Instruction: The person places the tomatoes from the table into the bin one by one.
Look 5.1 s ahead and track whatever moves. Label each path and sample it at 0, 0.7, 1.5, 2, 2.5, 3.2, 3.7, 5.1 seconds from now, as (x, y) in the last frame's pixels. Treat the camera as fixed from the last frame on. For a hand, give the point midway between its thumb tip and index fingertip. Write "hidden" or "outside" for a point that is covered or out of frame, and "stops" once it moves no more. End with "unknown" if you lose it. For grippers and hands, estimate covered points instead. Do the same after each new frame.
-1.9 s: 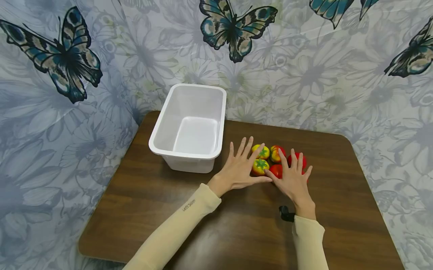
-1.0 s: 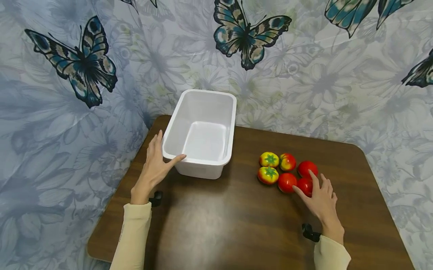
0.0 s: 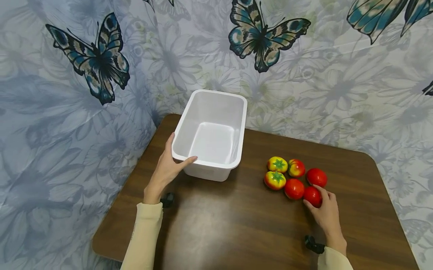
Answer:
red and yellow tomato: (313, 197) (310, 181) (240, 130) (223, 115) (215, 116) (201, 157) stops
right hand: (312, 196) (308, 178) (237, 127) (221, 114) (213, 115) (214, 121) (242, 123) (291, 187)

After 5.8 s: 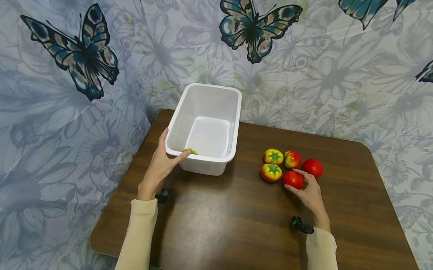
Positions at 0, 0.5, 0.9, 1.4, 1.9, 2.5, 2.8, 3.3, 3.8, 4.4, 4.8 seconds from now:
red and yellow tomato: (293, 180) (295, 165) (264, 141) (229, 120) (216, 112) (212, 111) (212, 114) (202, 148) stops
right hand: (291, 179) (292, 164) (260, 140) (224, 119) (211, 111) (206, 110) (206, 113) (208, 116) (235, 120) (274, 158) (271, 170)

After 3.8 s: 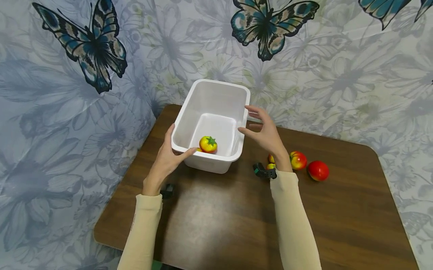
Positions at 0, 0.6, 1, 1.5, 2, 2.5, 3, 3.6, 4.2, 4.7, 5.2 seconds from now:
red and yellow tomato: (271, 168) (271, 168) (280, 173) (277, 172) (279, 172) (276, 157) (253, 125) (228, 109) (220, 108) (216, 118) (216, 118)
right hand: (243, 118) (280, 158) (276, 170) (271, 171) (273, 170) (271, 154) (249, 124) (223, 107) (215, 109) (216, 112) (236, 113)

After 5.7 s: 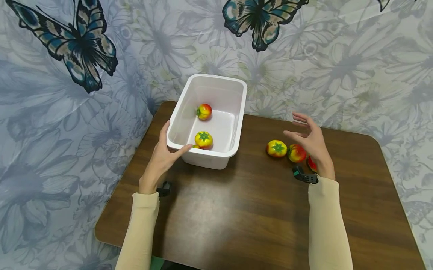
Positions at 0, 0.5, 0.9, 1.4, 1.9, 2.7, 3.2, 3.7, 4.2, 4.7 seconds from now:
red and yellow tomato: (312, 164) (312, 164) (319, 161) (318, 162) (321, 155) (262, 114) (232, 98) (223, 97) (221, 97) (218, 150)
right hand: (290, 123) (325, 147) (320, 157) (317, 158) (320, 150) (260, 109) (228, 93) (219, 94) (217, 94) (224, 95)

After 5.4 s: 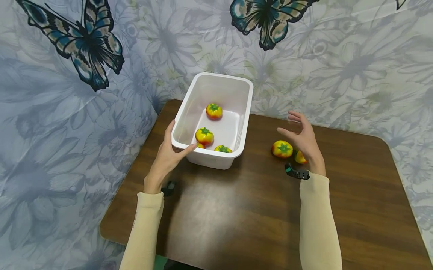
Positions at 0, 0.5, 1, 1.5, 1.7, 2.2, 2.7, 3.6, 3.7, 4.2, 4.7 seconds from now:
red and yellow tomato: (301, 157) (301, 157) (310, 158) (310, 159) (310, 159) (298, 141) (262, 118) (223, 98) (222, 98) (221, 100) (236, 126)
right hand: (285, 118) (312, 143) (307, 154) (306, 156) (307, 155) (293, 137) (255, 114) (218, 97) (216, 96) (217, 98) (226, 100)

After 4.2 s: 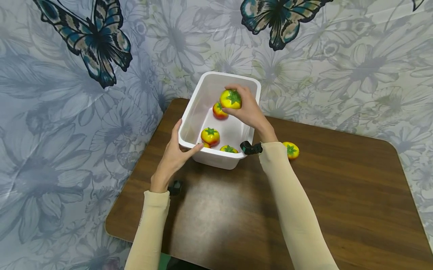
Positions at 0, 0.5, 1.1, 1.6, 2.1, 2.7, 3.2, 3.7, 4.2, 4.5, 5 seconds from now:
red and yellow tomato: (231, 100) (245, 126) stops
red and yellow tomato: (291, 150) (291, 150) (291, 150) (291, 150) (291, 150) (298, 148) (287, 130) (252, 109) (239, 99) (235, 99) (231, 101)
right hand: (224, 98) (233, 100) (282, 114) (290, 144) (284, 148) (291, 144) (278, 126) (243, 105) (230, 97) (227, 97) (225, 100)

